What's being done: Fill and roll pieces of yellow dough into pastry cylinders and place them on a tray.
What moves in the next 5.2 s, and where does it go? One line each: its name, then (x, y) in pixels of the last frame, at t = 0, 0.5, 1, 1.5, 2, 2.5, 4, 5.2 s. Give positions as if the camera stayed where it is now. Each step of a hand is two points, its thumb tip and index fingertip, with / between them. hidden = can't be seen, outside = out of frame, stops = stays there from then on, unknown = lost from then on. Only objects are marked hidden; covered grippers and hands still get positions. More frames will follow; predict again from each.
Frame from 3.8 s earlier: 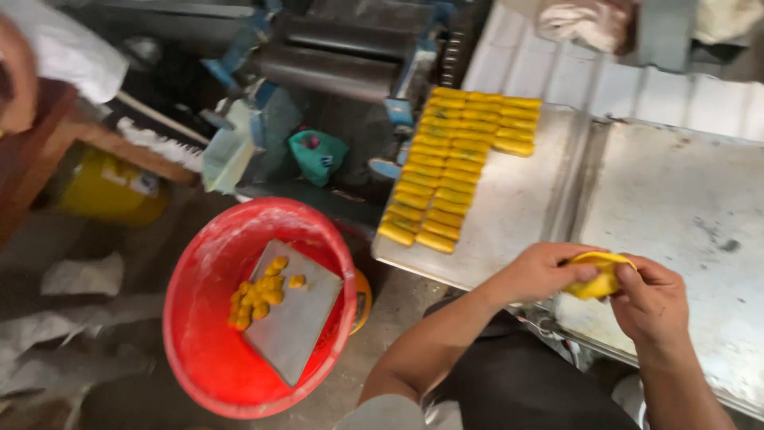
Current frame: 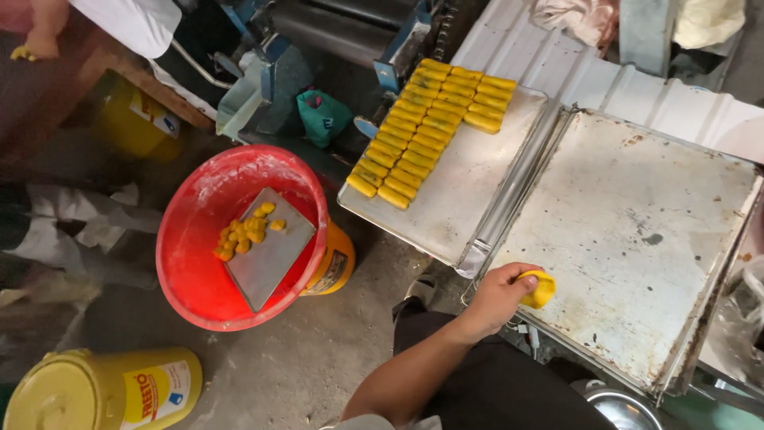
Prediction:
yellow dough piece: (537, 289) (529, 281) (561, 264) (556, 244) (562, 215) (571, 235) (566, 234) (573, 230)
dollop of dark filling: hidden hidden hidden (564, 240) (566, 211) (577, 230) (571, 227) (567, 241)
left hand: (536, 277)/(541, 269) (528, 269)/(534, 261) (554, 257)/(565, 247) (555, 232)/(572, 228) (549, 208)/(569, 197) (537, 255)/(581, 211) (576, 295)/(574, 251) (533, 272)/(555, 257)

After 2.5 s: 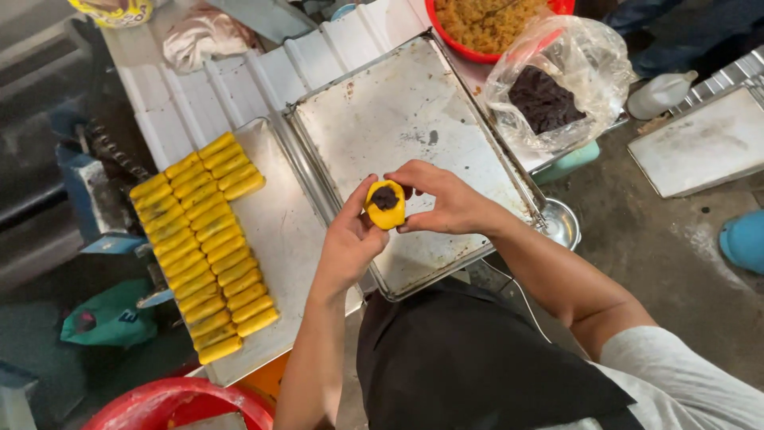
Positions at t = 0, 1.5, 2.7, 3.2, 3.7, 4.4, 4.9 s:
yellow dough piece: (386, 204) (385, 185) (384, 178) (387, 191) (388, 202) (389, 180) (399, 175)
dollop of dark filling: (384, 197) (381, 178) (390, 188) (390, 196) (389, 205) hidden hidden
left hand: (388, 237)/(370, 179) (437, 211)/(402, 187) (402, 227)/(399, 202) (371, 185)/(364, 172) (378, 193)/(372, 194) (394, 188)/(379, 178) (400, 183)/(393, 176)
right hand: (396, 233)/(382, 180) (395, 151)/(394, 143) (422, 214)/(403, 205) (383, 169)/(375, 163) (383, 185)/(381, 182) (398, 190)/(382, 173) (409, 167)/(398, 148)

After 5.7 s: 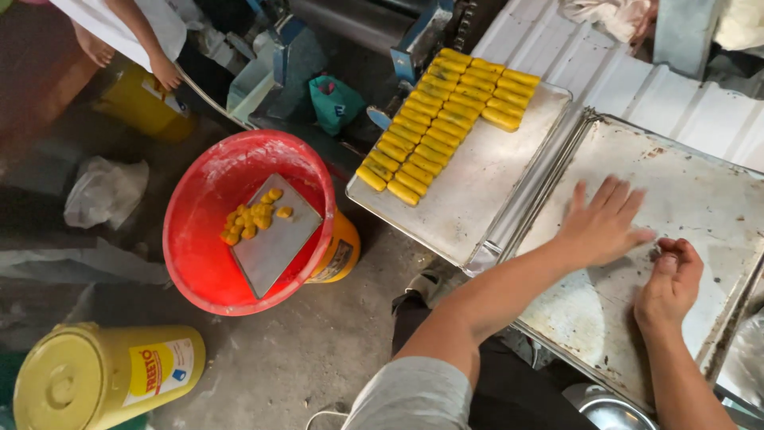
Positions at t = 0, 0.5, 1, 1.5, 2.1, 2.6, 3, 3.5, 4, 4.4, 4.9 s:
yellow dough piece: (581, 249) (562, 215) (568, 232) (574, 250) (573, 253) (568, 258) (516, 154) (501, 133) (508, 124) (498, 119) (498, 119)
left hand: (650, 234)/(637, 189) (651, 205)/(618, 172) (631, 237)/(628, 202) (605, 292)/(617, 253) (550, 254)/(566, 234) (545, 254)/(555, 246) (496, 157)/(510, 143) (483, 144)/(494, 128) (503, 134)/(514, 109) (456, 139)/(448, 104) (317, 247)/(299, 236)
right hand: (669, 257)/(676, 241) (651, 267)/(675, 251) (645, 264)/(679, 253) (666, 277)/(694, 267) (584, 273)/(600, 250) (575, 274)/(585, 267) (519, 165)/(530, 156) (508, 143)/(513, 135) (524, 155)/(533, 146) (586, 265)/(593, 258) (508, 249)/(505, 240)

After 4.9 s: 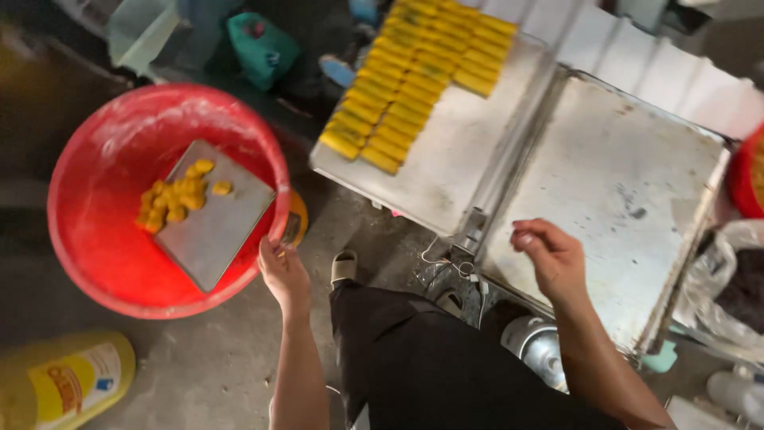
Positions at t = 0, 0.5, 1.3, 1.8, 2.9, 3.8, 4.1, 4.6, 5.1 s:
yellow dough piece: (222, 188) (222, 188) (348, 186) (572, 288) (601, 289) (635, 297) (685, 300) (639, 255) (597, 223)
dollop of dark filling: hidden hidden hidden hidden hidden (742, 291) (699, 302) (628, 255) (588, 224)
left hand: (290, 248)/(265, 237) (272, 226)/(255, 212) (349, 175)/(352, 165) (548, 274)/(557, 266) (599, 277)/(597, 263) (627, 282)/(628, 270) (650, 274)/(657, 264) (614, 248)/(614, 230) (584, 219)/(590, 205)
right hand: (518, 235)/(514, 226) (439, 309)/(435, 290) (384, 219)/(393, 195) (580, 282)/(583, 280) (696, 261)/(707, 259) (736, 297)/(745, 288) (694, 309)/(721, 296) (644, 284)/(643, 261) (630, 264)/(626, 234)

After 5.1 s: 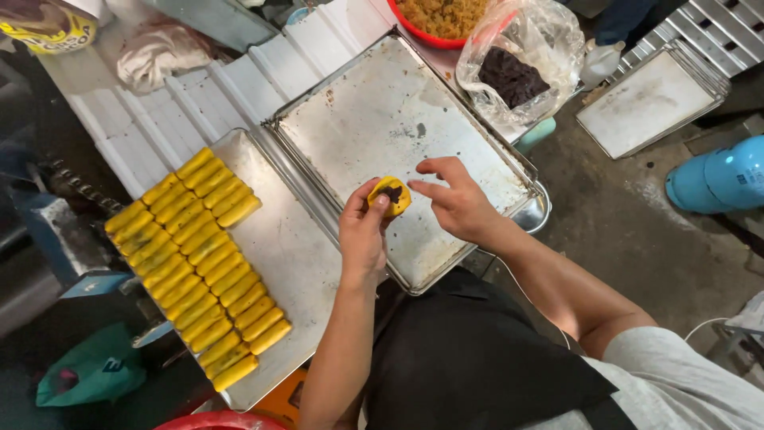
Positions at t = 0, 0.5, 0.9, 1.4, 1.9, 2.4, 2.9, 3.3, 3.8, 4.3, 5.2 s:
yellow dough piece: (389, 197) (410, 185) (426, 190) (382, 173) (382, 188) (382, 176) (383, 163) (383, 172) (386, 180) (388, 188) (394, 194)
dollop of dark filling: (390, 193) (409, 181) (426, 187) (383, 174) (385, 174) (387, 174) (390, 174) (389, 182) (386, 180) hidden hidden
left hand: (384, 196)/(375, 180) (405, 205)/(391, 164) (433, 221)/(403, 173) (373, 166)/(384, 166) (390, 132)/(371, 121) (433, 208)/(396, 186) (392, 213)/(383, 188) (399, 223)/(397, 200) (368, 176)/(372, 163) (382, 193)/(374, 183) (399, 207)/(384, 194)
right hand: (437, 190)/(408, 184) (439, 209)/(417, 144) (447, 210)/(429, 163) (426, 176)/(434, 145) (429, 176)/(429, 157) (335, 171)/(347, 165) (399, 160)/(382, 145) (413, 209)/(404, 204) (389, 160)/(377, 158) (395, 185)/(390, 175) (407, 206)/(394, 186)

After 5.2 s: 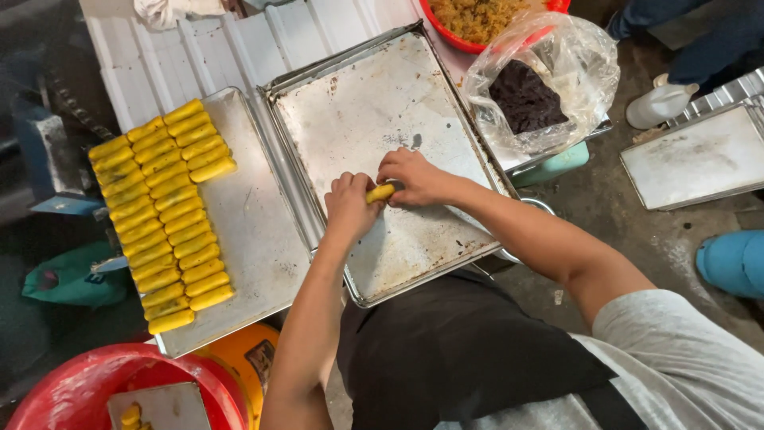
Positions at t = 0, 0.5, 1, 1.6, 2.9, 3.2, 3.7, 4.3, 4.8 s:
yellow dough piece: (380, 192) (376, 173) (372, 200) (387, 189) (363, 215) (367, 221) (355, 220) (220, 183) (225, 180)
left hand: (382, 206)/(371, 191) (375, 181)/(378, 166) (429, 232)/(397, 198) (407, 197)/(375, 170) (342, 233)/(334, 202) (359, 239)/(353, 219) (344, 240)/(339, 221) (215, 200)/(200, 186) (228, 197)/(210, 184)
right hand: (390, 207)/(381, 185) (410, 174)/(407, 154) (425, 164)/(419, 147) (430, 168)/(416, 146) (390, 221)/(383, 212) (381, 232)/(376, 211) (368, 225)/(365, 211) (237, 190)/(234, 176) (240, 178)/(232, 165)

